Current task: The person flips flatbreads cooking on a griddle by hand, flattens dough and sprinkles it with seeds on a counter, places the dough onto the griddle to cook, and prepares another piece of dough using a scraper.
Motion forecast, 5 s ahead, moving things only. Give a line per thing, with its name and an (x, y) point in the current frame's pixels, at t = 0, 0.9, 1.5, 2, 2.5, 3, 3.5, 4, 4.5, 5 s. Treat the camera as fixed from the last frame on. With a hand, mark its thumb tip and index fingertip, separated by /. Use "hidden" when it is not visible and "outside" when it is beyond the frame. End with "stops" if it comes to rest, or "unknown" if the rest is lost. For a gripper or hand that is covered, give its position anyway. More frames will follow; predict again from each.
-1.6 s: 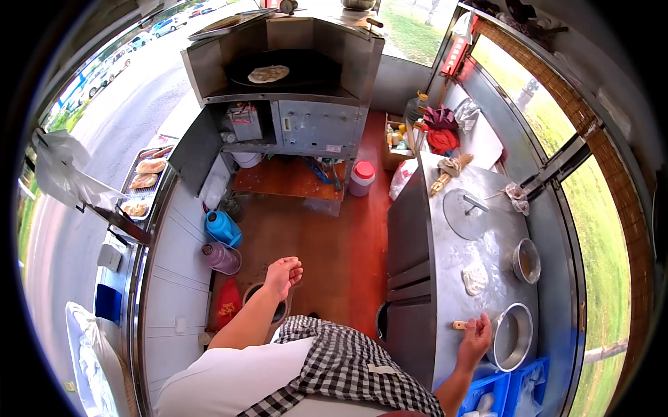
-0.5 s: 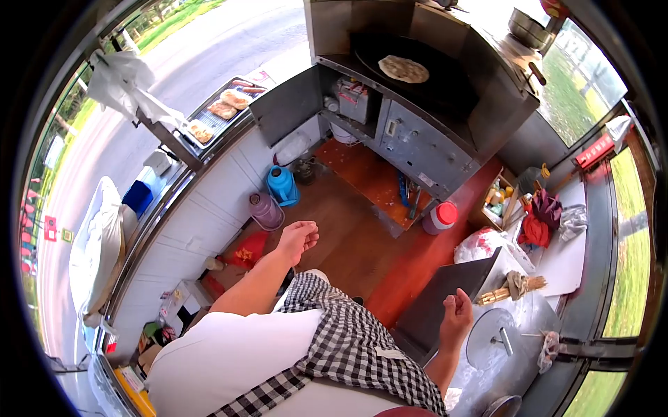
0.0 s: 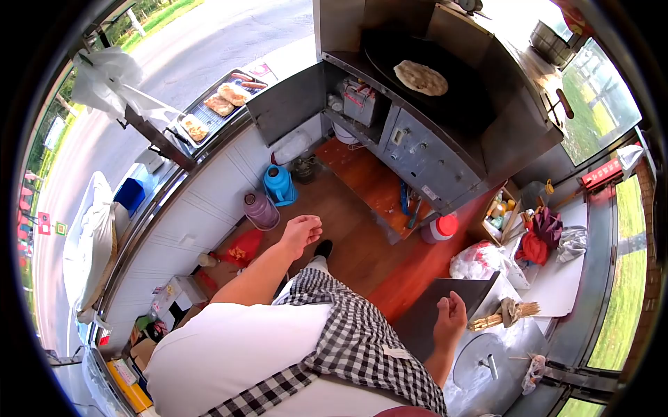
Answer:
left hand: (317, 220)/(317, 219) (310, 138)/(312, 139) (346, 109)/(347, 110) (374, 90)/(375, 91) (377, 75)/(379, 74) (386, 88)/(388, 88) (383, 98)/(385, 99) (380, 105)/(381, 105) (375, 79)/(376, 77) (393, 49)/(392, 43)
right hand: (445, 300)/(450, 293) (407, 206)/(413, 204) (427, 171)/(433, 168) (438, 164)/(443, 160) (442, 135)/(449, 131) (453, 143)/(460, 141) (450, 154)/(458, 150) (448, 163)/(455, 159) (439, 158)/(445, 156) (426, 137)/(433, 139)

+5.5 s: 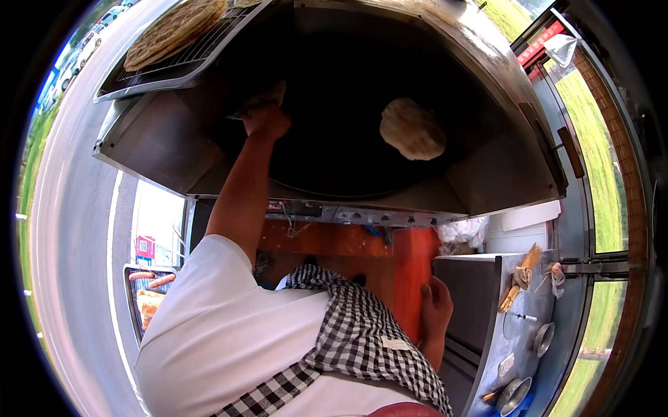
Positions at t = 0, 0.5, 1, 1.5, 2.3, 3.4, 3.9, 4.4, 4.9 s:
round flatbread: (261, 100) (257, 103) (258, 104) (253, 107) (271, 111) (393, 149) (408, 143) (418, 134) (418, 134)
left hand: (287, 112)/(270, 104) (278, 117)/(275, 108) (281, 120)/(277, 108) (281, 122)/(279, 111) (305, 105)/(300, 102) (367, 159)/(362, 153) (398, 168)/(390, 155) (374, 194)/(373, 183) (385, 242)/(387, 233)
right hand: (425, 286)/(431, 279) (431, 277)/(437, 269) (432, 278)/(437, 271) (433, 283)/(438, 276) (433, 286)/(439, 279) (439, 293)/(445, 285) (440, 289)/(445, 281) (444, 288)/(449, 280) (454, 290)/(458, 282)

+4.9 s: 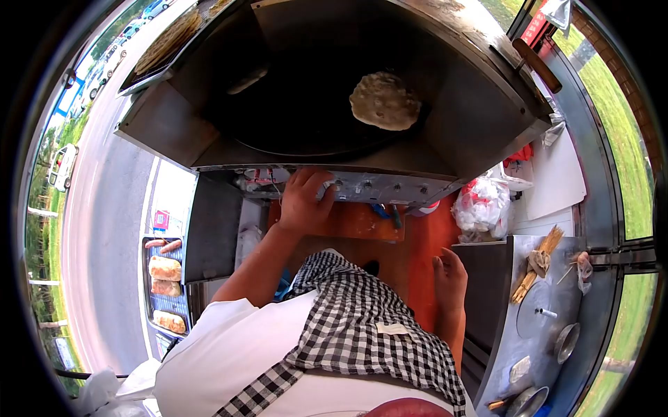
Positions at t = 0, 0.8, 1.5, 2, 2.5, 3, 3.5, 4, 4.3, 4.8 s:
left hand: (330, 188)/(330, 178) (367, 249)/(372, 240) (457, 324)/(470, 318) (488, 341)/(500, 340) (497, 373)/(506, 371) (510, 388)/(517, 384) (530, 375)/(535, 371) (531, 378)/(535, 373) (522, 374)/(526, 368) (526, 366)/(529, 360)
right hand: (435, 259)/(442, 250) (418, 326)/(427, 321) (477, 377)/(483, 372) (464, 400)/(468, 399) outside outside outside (526, 411)/(526, 411) (519, 403)/(519, 403) (532, 382)/(532, 377)

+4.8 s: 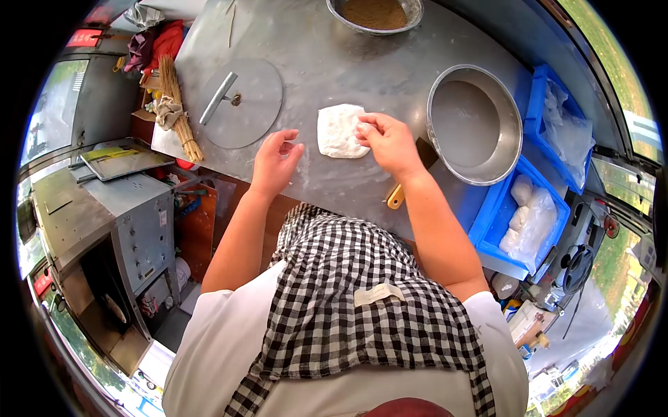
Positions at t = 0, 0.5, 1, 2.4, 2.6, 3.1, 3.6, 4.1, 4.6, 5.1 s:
round metal dough press with handle: (240, 101) (240, 101) (244, 102) (344, 138) (341, 137) (341, 133) (342, 130) (256, 74) (250, 101) (248, 102)
left hand: (300, 147)/(294, 134) (215, 115)/(201, 100) (230, 102)/(220, 104) (335, 123)/(335, 97) (337, 125)/(333, 96) (328, 123)/(334, 96) (346, 132)/(340, 126) (239, 72)/(231, 74) (239, 93)/(231, 94) (238, 96)/(228, 98)
right hand: (363, 126)/(359, 119) (385, 126)/(393, 113) (391, 161)/(400, 146) (352, 123)/(359, 99) (350, 122)/(357, 97) (347, 120)/(356, 94) (361, 129)/(368, 106) (380, 157)/(393, 138) (349, 116)/(338, 121) outside/(386, 0)

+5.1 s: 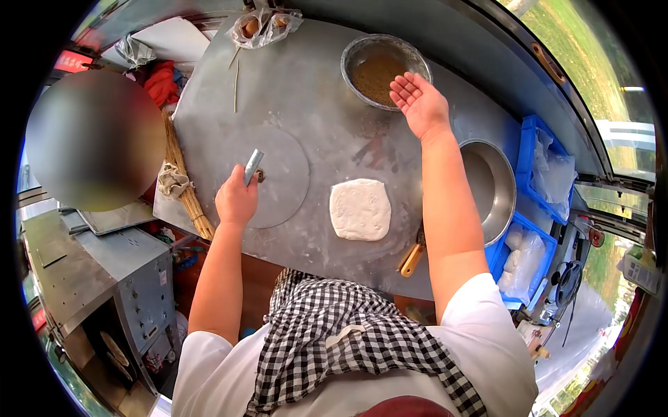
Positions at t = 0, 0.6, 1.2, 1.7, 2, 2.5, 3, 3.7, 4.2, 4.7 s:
round metal dough press with handle: (261, 177) (262, 178) (261, 175) (261, 173) (260, 171) (276, 176) (289, 189) (273, 200) (275, 205) (276, 206)
left hand: (254, 176)/(243, 177) (255, 175)/(242, 181) (256, 174)/(242, 178) (256, 174)/(242, 179) (256, 175)/(243, 176) (281, 186)/(269, 187) (298, 204)/(286, 206) (275, 211)/(265, 211) (286, 220)/(277, 204) (367, 262)/(371, 253)
right hand: (416, 75)/(405, 77) (401, 93)/(384, 96) (392, 180)/(378, 179) (363, 208)/(346, 210) (385, 217)/(367, 216) (424, 235)/(410, 232) (405, 224)/(395, 221) (371, 221)/(372, 220) (382, 227)/(380, 228) (380, 255)/(376, 259)

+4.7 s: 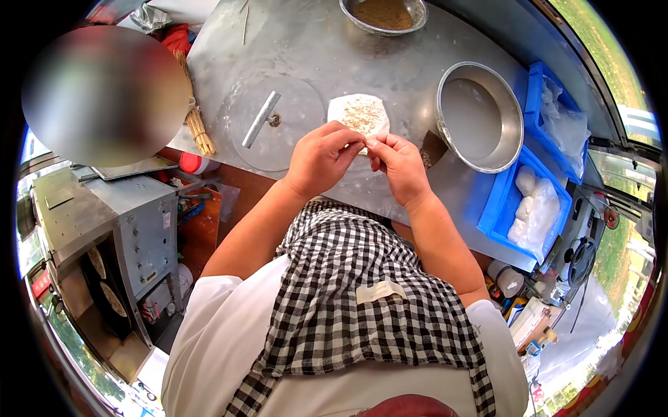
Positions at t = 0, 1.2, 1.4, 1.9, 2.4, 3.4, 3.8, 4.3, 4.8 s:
round metal dough press with handle: (276, 121) (276, 121) (276, 121) (276, 121) (274, 121) (356, 120) (365, 123) (358, 128) (357, 127)
left hand: (356, 147)/(359, 136) (186, 192)/(187, 189) (178, 201)/(179, 195) (179, 200)/(178, 202) (272, 126)/(261, 122) (356, 121)/(347, 117) (332, 96)/(332, 96) (354, 117)/(353, 91) (354, 118)/(352, 92)
right hand: (370, 141)/(366, 146) (362, 139)/(356, 144) (363, 140)/(356, 144) (365, 139)/(359, 143) (373, 130)/(367, 130) (418, 142)/(411, 138) (403, 138)/(408, 122) (369, 122)/(378, 98) (368, 123)/(378, 98)

